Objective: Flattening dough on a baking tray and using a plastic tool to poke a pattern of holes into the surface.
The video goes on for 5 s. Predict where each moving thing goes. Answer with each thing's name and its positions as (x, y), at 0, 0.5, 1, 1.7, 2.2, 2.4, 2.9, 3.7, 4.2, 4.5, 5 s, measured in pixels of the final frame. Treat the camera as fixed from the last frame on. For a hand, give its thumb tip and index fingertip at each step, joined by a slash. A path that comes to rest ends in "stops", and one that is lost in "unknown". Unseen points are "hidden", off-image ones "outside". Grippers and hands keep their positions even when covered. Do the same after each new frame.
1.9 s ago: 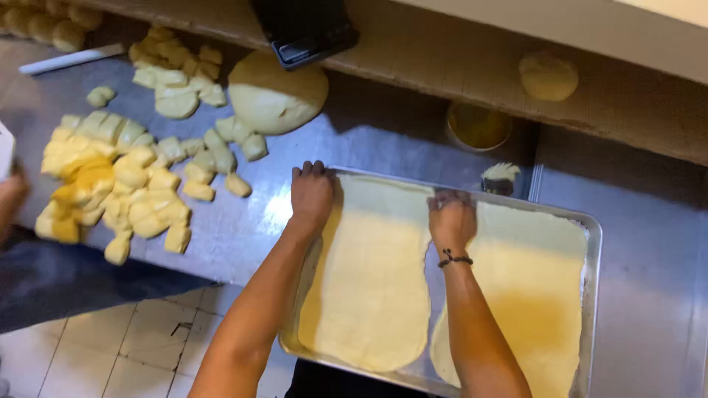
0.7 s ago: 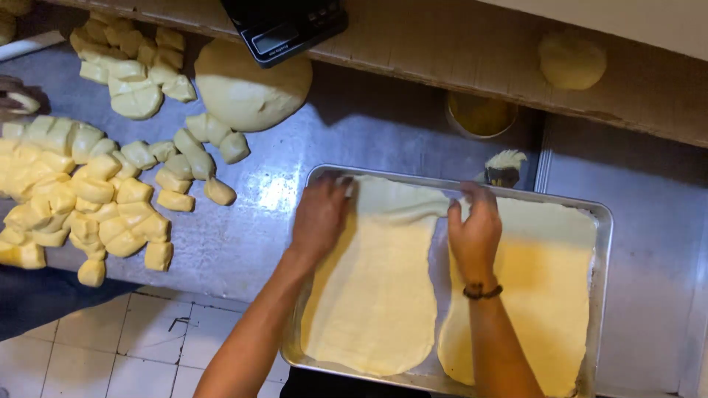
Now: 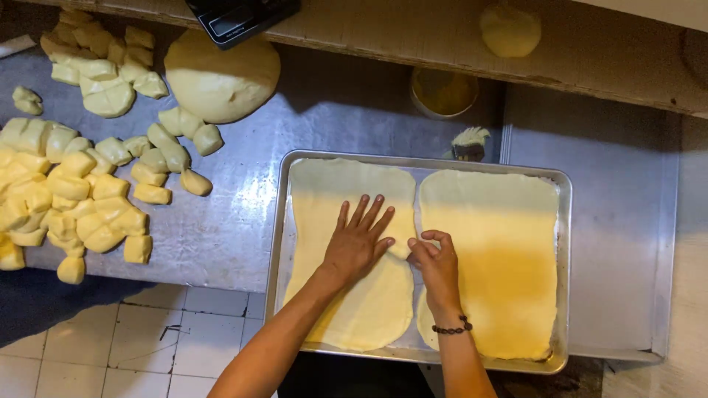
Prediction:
flat dough sheet: (352, 254) (354, 250) (342, 257) (322, 250) (321, 252) (319, 248) (318, 242) (303, 253) (331, 251) stops
left hand: (391, 241)/(388, 208) (323, 238)/(320, 219) (359, 288)/(355, 260) (379, 300)/(374, 256) (340, 298)/(339, 270) (333, 345)/(330, 342) (271, 312)/(255, 311) (264, 321)/(255, 306) (364, 330)/(361, 289) (384, 304)/(376, 263) (406, 262)/(397, 220)
right hand: (413, 242)/(423, 236) (405, 263)/(417, 253) (415, 286)/(421, 270) (374, 328)/(382, 323) (387, 341)/(396, 317) (370, 338)/(380, 317) (352, 339)/(360, 319) (348, 360)/(350, 335) (375, 318)/(377, 292) (389, 288)/(393, 260) (403, 240)/(404, 216)

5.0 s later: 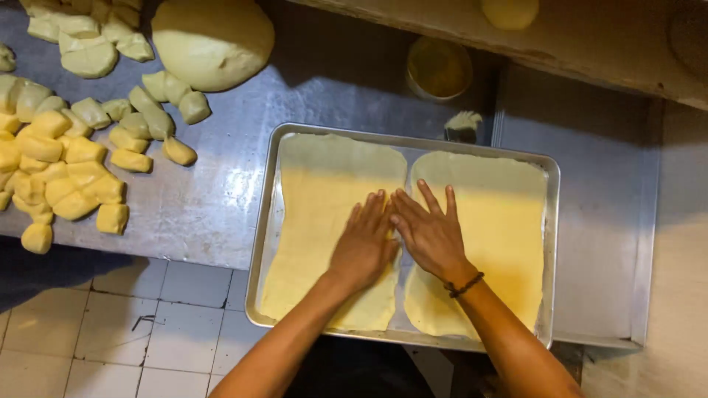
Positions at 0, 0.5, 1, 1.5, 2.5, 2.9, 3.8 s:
left hand: (397, 242)/(389, 200) (397, 228)/(371, 185) (387, 194)/(364, 161) (346, 178)/(320, 144) (336, 205)/(297, 171) (339, 228)/(307, 180) (337, 244)/(316, 213)
right hand: (396, 220)/(396, 197) (392, 184)/(396, 159) (368, 174)/(374, 151) (344, 146)/(344, 141) (282, 145)/(292, 134) (346, 107)/(331, 112) (338, 254)/(342, 219)

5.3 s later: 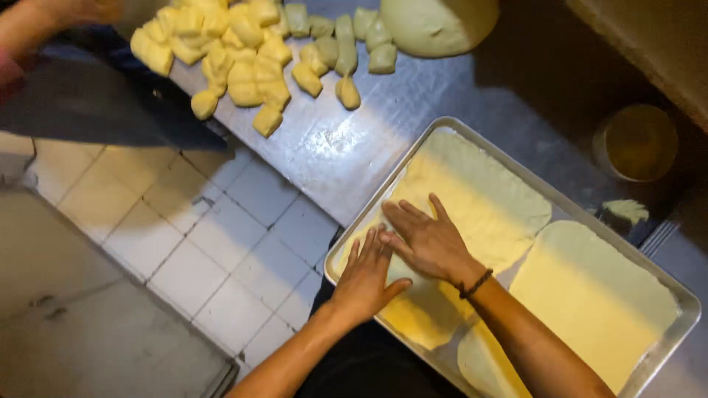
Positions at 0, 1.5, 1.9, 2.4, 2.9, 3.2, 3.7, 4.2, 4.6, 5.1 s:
left hand: (408, 285)/(387, 235) (423, 239)/(416, 203) (388, 297)/(371, 252) (333, 254)/(334, 235) (336, 249)/(338, 229) (376, 314)/(378, 291) (374, 307)/(374, 275) (409, 304)/(405, 266) (442, 274)/(445, 217) (436, 306)/(458, 248)
right hand: (385, 248)/(385, 217) (434, 165)/(421, 149) (404, 221)/(398, 189) (352, 305)/(348, 260) (406, 271)/(393, 241) (381, 347)/(387, 303) (388, 326)/(394, 288) (430, 300)/(433, 267) (454, 266)/(468, 230) (451, 289)/(476, 253)

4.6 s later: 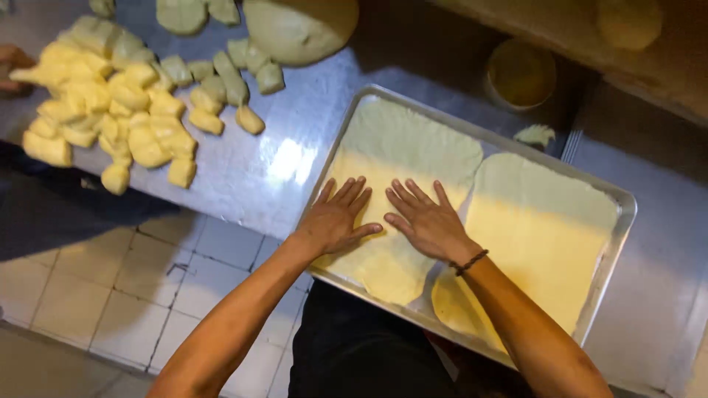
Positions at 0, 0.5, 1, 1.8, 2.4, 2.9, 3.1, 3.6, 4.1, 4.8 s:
left hand: (380, 231)/(368, 183) (388, 263)/(388, 205) (394, 278)/(396, 225) (344, 302)/(363, 284) (372, 307)/(378, 276) (391, 285)/(391, 250) (410, 276)/(408, 236) (446, 251)/(432, 208) (474, 215)/(451, 172) (344, 264)/(323, 229)
right hand: (387, 221)/(391, 187) (394, 243)/(403, 204) (406, 261)/(415, 221) (393, 324)/(390, 297) (403, 299)/(403, 276) (434, 261)/(435, 242) (436, 252)/(434, 226) (446, 209)/(449, 187) (461, 166)/(461, 148) (419, 240)/(414, 213)

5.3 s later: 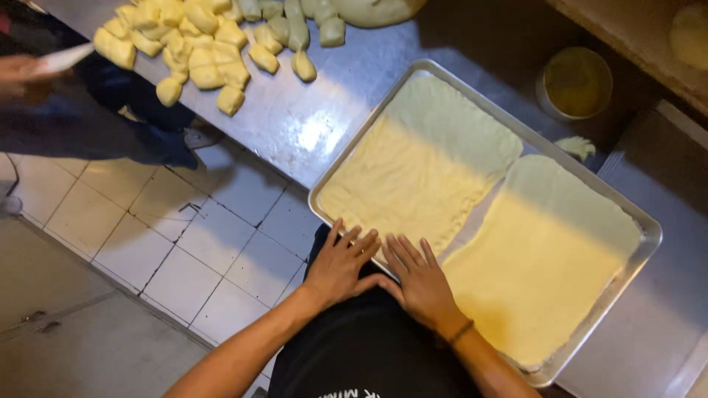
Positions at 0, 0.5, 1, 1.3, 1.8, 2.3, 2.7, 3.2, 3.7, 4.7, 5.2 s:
metal baking tray with dough: (485, 219) (485, 219) (485, 219) (485, 219) (485, 219) (485, 219) (485, 219) (485, 219) (485, 219) (478, 238) (431, 211)
left hand: (382, 281)/(377, 241) (387, 246)/(395, 214) (371, 229)/(356, 190) (392, 200)/(374, 158) (427, 161)/(403, 115) (400, 153)/(400, 112) (348, 269)/(352, 244) (324, 241)/(317, 214) (342, 271)/(345, 238) (344, 171)/(337, 147) (292, 130)/(291, 130)
right hand: (380, 281)/(387, 244) (397, 251)/(400, 219) (384, 224)/(390, 190) (392, 164)/(403, 135) (419, 106)/(426, 87) (430, 78)/(428, 61) (369, 272)/(369, 244) (370, 260)/(375, 234) (386, 299)/(399, 278) (565, 282)/(577, 273) (536, 307)/(539, 305)

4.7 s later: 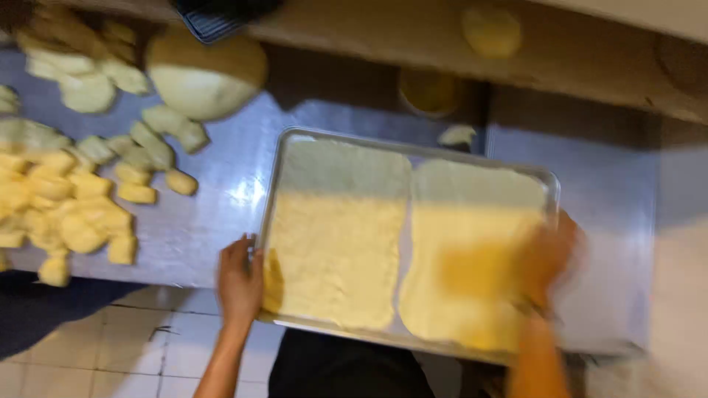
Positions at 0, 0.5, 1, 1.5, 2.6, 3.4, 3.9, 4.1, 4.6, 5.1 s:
metal baking tray with dough: (407, 243) (357, 243) (333, 239) stops
left hand: (259, 250)/(244, 233) (206, 233)/(206, 232) (172, 241)/(166, 235) (384, 302)/(366, 264) (398, 205)/(387, 167) (476, 268)/(456, 223) (448, 257)/(432, 222) (450, 251)/(423, 218) (475, 264)/(442, 224) (470, 293)/(444, 250)
right hand: (502, 240)/(509, 227) (497, 270)/(501, 265) (465, 261)/(472, 251) (447, 269)/(457, 242) (412, 206)/(411, 177) (474, 187)/(455, 186) (453, 237)/(447, 210) (441, 223)/(438, 204) (444, 182)/(434, 171) (449, 239)/(445, 222)

